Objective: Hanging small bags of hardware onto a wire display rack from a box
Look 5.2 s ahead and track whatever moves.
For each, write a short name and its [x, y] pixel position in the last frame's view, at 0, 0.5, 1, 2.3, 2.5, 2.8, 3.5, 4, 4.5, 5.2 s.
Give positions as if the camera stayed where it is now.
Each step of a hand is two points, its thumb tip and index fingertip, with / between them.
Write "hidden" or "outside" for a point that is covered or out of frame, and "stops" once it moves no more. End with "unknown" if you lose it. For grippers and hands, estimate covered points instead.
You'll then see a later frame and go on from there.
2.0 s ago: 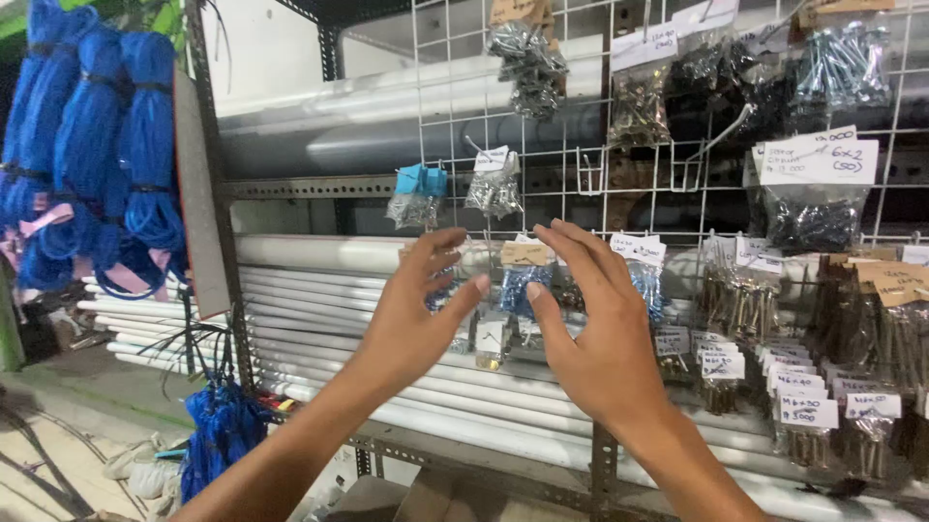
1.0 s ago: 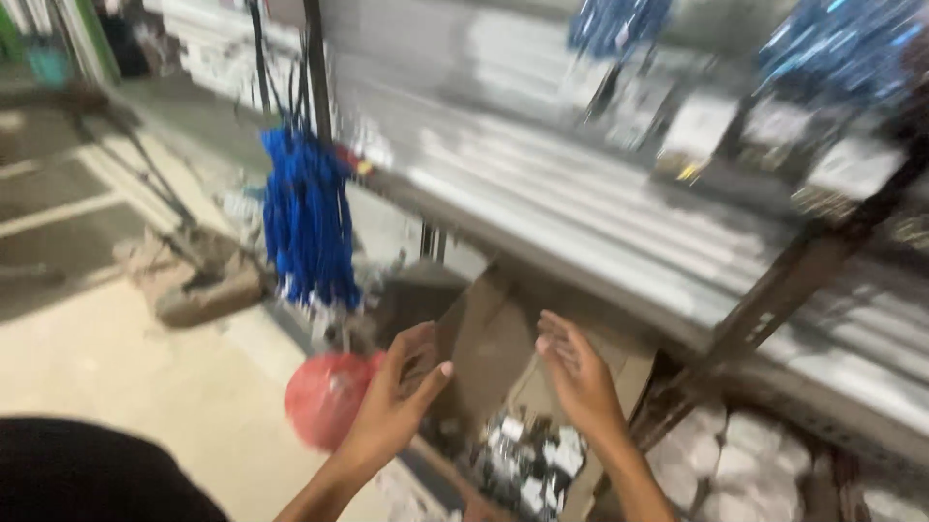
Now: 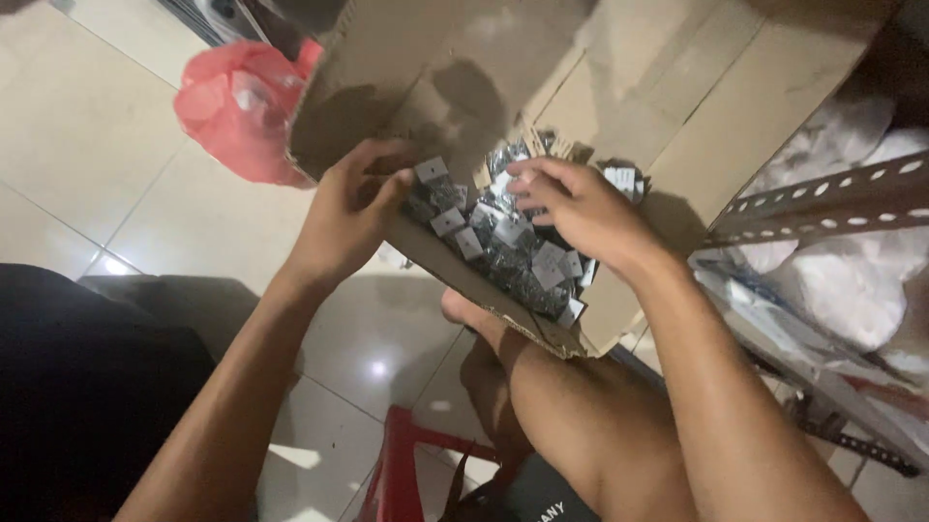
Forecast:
small bag of nails with white label: hidden hidden hidden [502, 209] [531, 187] [532, 180] [528, 187] [523, 186] [518, 189] [509, 189]
small bag of nails with white label: hidden hidden hidden hidden hidden hidden hidden [431, 211] [445, 217] [426, 238]
left hand: [413, 171]/[419, 148] [466, 219]/[472, 216] [471, 206]/[468, 214] [442, 173]/[469, 170] [446, 201]/[442, 194] [458, 224]/[465, 213] [448, 217]/[463, 229] [421, 192]/[415, 177] [432, 201]/[470, 175] [411, 226]/[424, 229]
right hand: [527, 175]/[507, 171] [535, 178]/[522, 178] [535, 187]/[529, 184] [522, 204]/[513, 201] [545, 182]/[539, 191] [550, 168]/[554, 185] [543, 181]/[546, 197] [535, 180]/[532, 190] [535, 182]/[531, 190] [528, 183]/[515, 180]

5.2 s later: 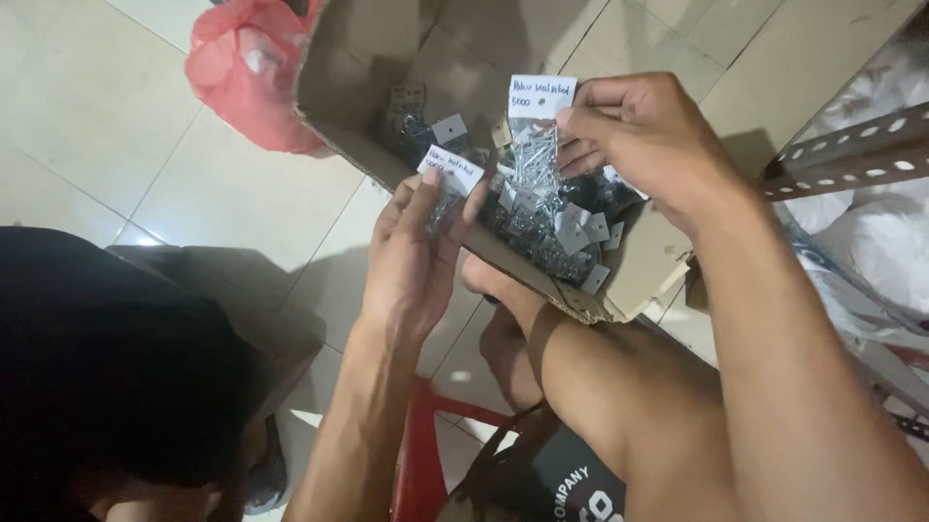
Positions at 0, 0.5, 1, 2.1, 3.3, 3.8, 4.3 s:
small bag of nails with white label: [537, 133] [487, 239] [478, 374] hidden hidden hidden hidden
small bag of nails with white label: [446, 190] [382, 268] [285, 386] hidden hidden hidden hidden
left hand: [429, 177]/[444, 181] [399, 280]/[383, 251] [310, 386]/[301, 327] unknown
right hand: [559, 126]/[543, 123] [502, 209]/[497, 220] [479, 366]/[494, 334] unknown

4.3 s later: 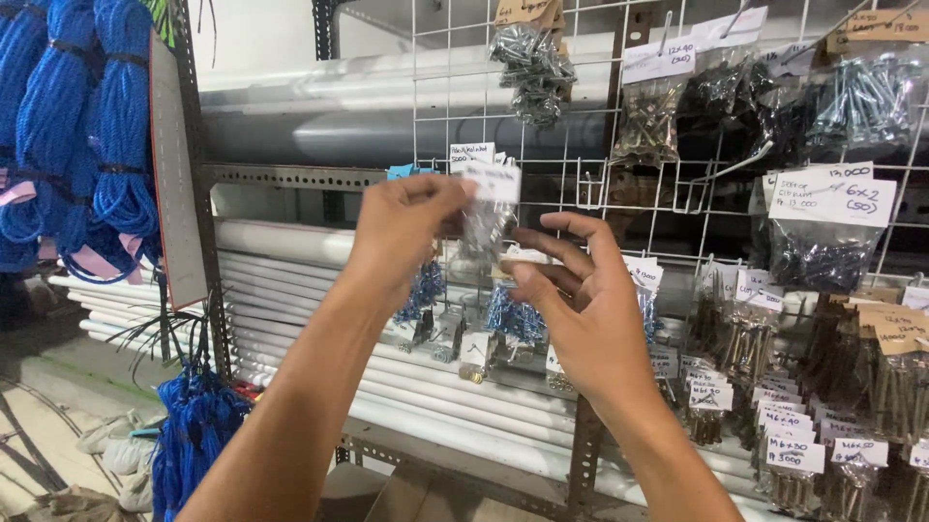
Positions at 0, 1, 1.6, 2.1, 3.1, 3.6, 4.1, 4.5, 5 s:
small bag of nails with white label: [488, 206] [476, 177] [471, 168] [482, 183] [492, 196] hidden hidden hidden hidden
left hand: [477, 187]/[476, 198] [474, 171]/[461, 160] [456, 228]/[469, 179] [472, 230]/[477, 184] [447, 304]/[442, 258] outside outside outside outside
right hand: [518, 270]/[542, 227] [521, 284]/[528, 243] [464, 238]/[464, 185] [477, 234]/[483, 184] [505, 512]/[498, 473] outside outside outside outside

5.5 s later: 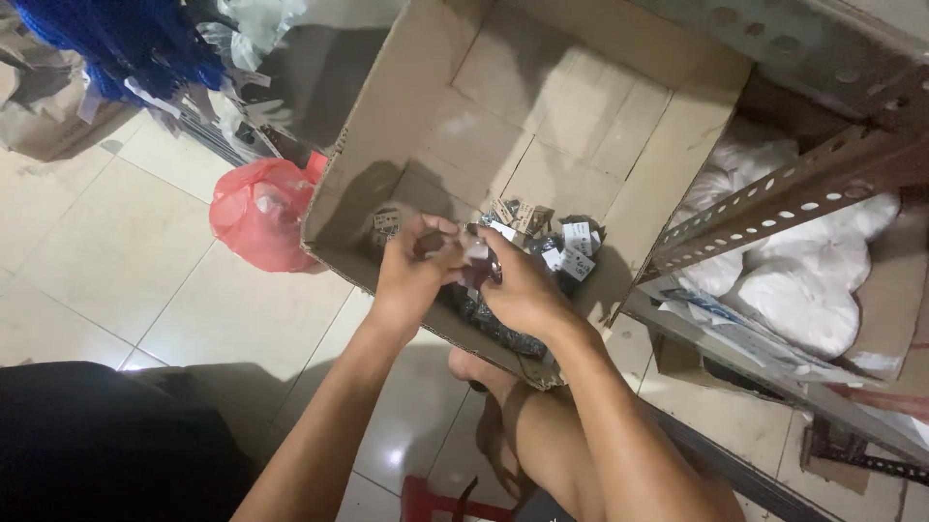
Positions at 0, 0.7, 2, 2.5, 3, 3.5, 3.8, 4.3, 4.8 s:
small bag of nails with white label: [464, 257] [486, 215] [509, 199] [507, 205] [481, 231] [483, 237] [480, 237] [457, 270] [529, 337]
small bag of nails with white label: hidden hidden [439, 256] [436, 249] [401, 291] [397, 292] [380, 287] [343, 314] [355, 377]
left hand: [459, 237]/[453, 233] [443, 266]/[447, 251] [435, 239]/[432, 236] [438, 272]/[427, 226] [391, 314]/[384, 298] [412, 303]/[422, 281] [410, 312]/[408, 280] [363, 343]/[368, 303] [366, 431]/[354, 372]
right hand: [484, 278]/[481, 238] [505, 209]/[442, 184] [531, 179]/[466, 168] [518, 194]/[467, 176] [501, 208]/[435, 199] [492, 238]/[434, 219] [483, 238]/[432, 226] [461, 282]/[421, 254] [539, 346]/[502, 298]

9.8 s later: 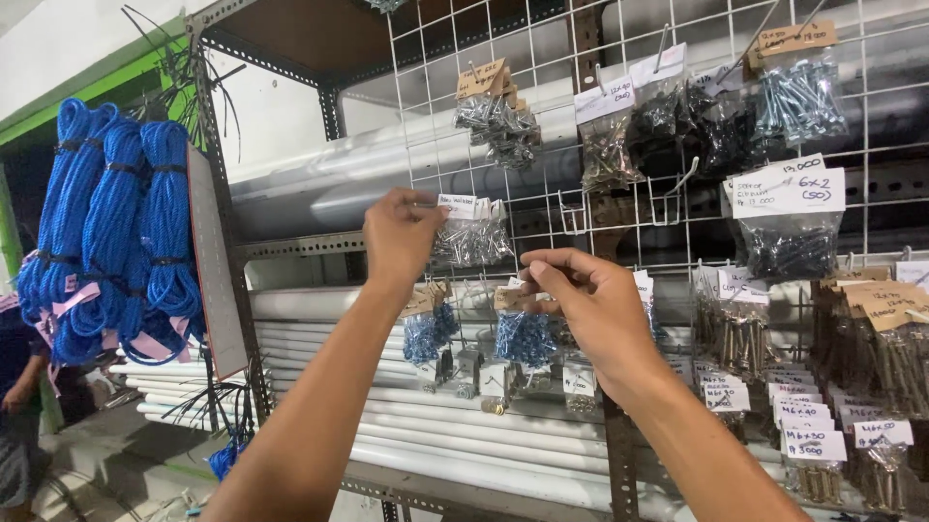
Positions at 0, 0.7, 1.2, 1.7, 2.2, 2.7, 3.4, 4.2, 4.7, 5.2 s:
left hand: [448, 213]/[436, 200] [457, 224]/[445, 211] [429, 413]/[432, 393] outside outside outside outside outside outside outside
right hand: [537, 269]/[523, 260] [537, 279]/[520, 265] [542, 386]/[526, 373] outside outside outside outside outside outside outside

